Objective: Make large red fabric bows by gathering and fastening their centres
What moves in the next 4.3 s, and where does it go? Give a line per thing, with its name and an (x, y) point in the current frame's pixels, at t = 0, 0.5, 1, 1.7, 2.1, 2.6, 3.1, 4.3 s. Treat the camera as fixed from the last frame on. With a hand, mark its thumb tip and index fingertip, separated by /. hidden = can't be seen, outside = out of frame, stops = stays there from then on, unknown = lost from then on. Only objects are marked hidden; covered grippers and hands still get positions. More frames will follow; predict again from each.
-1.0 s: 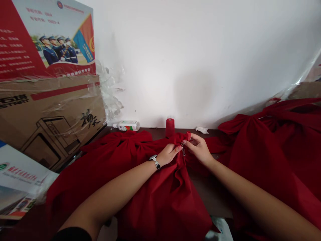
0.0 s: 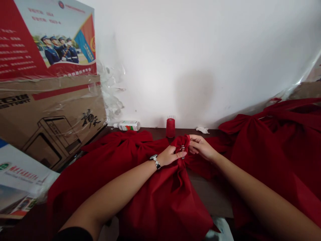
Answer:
left hand: (187, 153)/(190, 145) (187, 153)/(188, 149) (186, 151)/(185, 152) (184, 148)/(181, 147) (184, 148)/(181, 147) (183, 147)/(181, 144) (185, 149)/(184, 147) (183, 147)/(181, 144)
right hand: (187, 143)/(185, 143) (187, 143)/(186, 144) (185, 143)/(186, 144) (186, 139)/(186, 141) (185, 138)/(185, 140) (189, 136)/(186, 139) (185, 141)/(186, 142) (198, 135)/(200, 137)

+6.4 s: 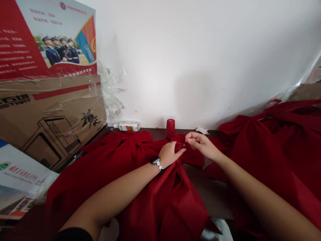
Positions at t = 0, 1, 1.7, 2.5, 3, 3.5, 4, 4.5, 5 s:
sewing needle with red thread: (185, 142) hidden hidden (184, 145) hidden hidden hidden hidden (198, 131)
left hand: (185, 149)/(178, 148) (185, 151)/(185, 146) (185, 149)/(181, 148) (186, 149)/(179, 149) (187, 150)/(180, 151) (186, 149)/(181, 149) (183, 150)/(179, 151) (183, 145)/(178, 147) (183, 146)/(178, 148)
right hand: (187, 139)/(187, 142) (207, 134)/(203, 133) (202, 136)/(198, 130) (186, 144)/(186, 146) (188, 141)/(190, 144) (196, 140)/(202, 144) (181, 169)/(177, 165) (185, 159)/(184, 158) (199, 132)/(201, 136)

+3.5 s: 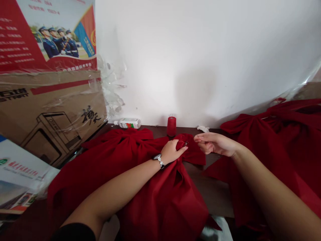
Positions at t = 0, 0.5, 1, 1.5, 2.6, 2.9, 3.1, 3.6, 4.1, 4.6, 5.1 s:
sewing needle with red thread: hidden hidden hidden (199, 129) hidden hidden (202, 129) (193, 129) (190, 136) (193, 140) (193, 141)
left hand: (187, 147)/(182, 147) (184, 148)/(179, 149) (184, 143)/(179, 144) (184, 144)/(179, 146) (185, 145)/(178, 147) (183, 143)/(178, 146) (183, 142)/(179, 145) (182, 143)/(177, 146) (182, 142)/(178, 146) (186, 147)/(188, 141) (187, 148)/(189, 141)
right hand: (198, 139)/(204, 143) (182, 167)/(178, 163) (186, 157)/(185, 156) (200, 130)/(202, 135) (219, 122)/(222, 127) (213, 129)/(213, 129) (208, 133)/(204, 129) (196, 132)/(198, 132) (192, 136)/(194, 138) (191, 139)/(194, 142) (192, 139)/(194, 143)

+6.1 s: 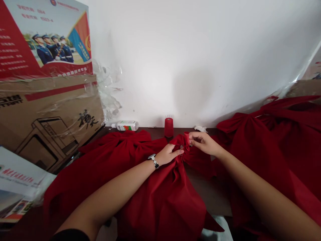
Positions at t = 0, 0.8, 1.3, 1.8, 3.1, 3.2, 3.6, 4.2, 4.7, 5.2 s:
left hand: (185, 150)/(186, 140) (185, 151)/(187, 141) (185, 152)/(188, 141) (185, 152)/(187, 142) (183, 149)/(184, 146) (183, 148)/(181, 148) (182, 146)/(179, 147) (181, 145)/(177, 147) (181, 147)/(178, 147) (178, 141)/(175, 144)
right hand: (188, 141)/(191, 145) (188, 143)/(191, 146) (189, 143)/(191, 147) (187, 144)/(191, 146) (187, 142)/(188, 145) (187, 141)/(187, 143) (185, 139)/(184, 141) (189, 138)/(186, 135) (179, 149)/(176, 150) (186, 170)/(188, 169)

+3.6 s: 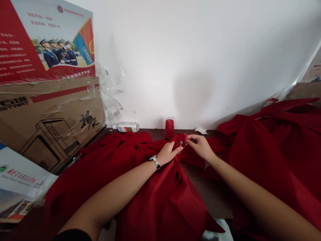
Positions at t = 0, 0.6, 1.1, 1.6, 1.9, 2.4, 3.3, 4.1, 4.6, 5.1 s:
left hand: (182, 147)/(179, 149) (181, 146)/(177, 148) (182, 148)/(178, 148) (179, 143)/(175, 145) (178, 142)/(174, 146) (181, 145)/(174, 149) (181, 146)/(176, 147) (177, 148)/(174, 147) stops
right hand: (186, 140)/(185, 142) (190, 139)/(187, 136) (180, 150)/(176, 152) (187, 172)/(189, 171) (197, 148)/(198, 147) (201, 138)/(204, 139) (185, 153)/(179, 148) (181, 152)/(178, 152) stops

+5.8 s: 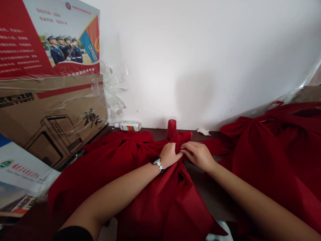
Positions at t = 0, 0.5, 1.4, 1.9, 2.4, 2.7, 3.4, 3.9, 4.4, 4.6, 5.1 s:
left hand: (181, 151)/(177, 149) (180, 151)/(178, 147) (188, 154)/(187, 142) (188, 155)/(189, 143) (188, 154)/(189, 143) (187, 152)/(188, 146) (188, 153)/(188, 150) (188, 152)/(190, 144) (188, 154)/(190, 144) (188, 154)/(190, 145) (188, 154)/(192, 148)
right hand: (182, 150)/(181, 150) (182, 150)/(188, 155) (186, 143)/(186, 143) (189, 145)/(189, 144) (185, 146)/(184, 144) (188, 143)/(186, 142) (188, 143)/(187, 141) (188, 143)/(187, 142) (195, 144)/(190, 143) (192, 143)/(190, 144) (190, 146)/(189, 148)

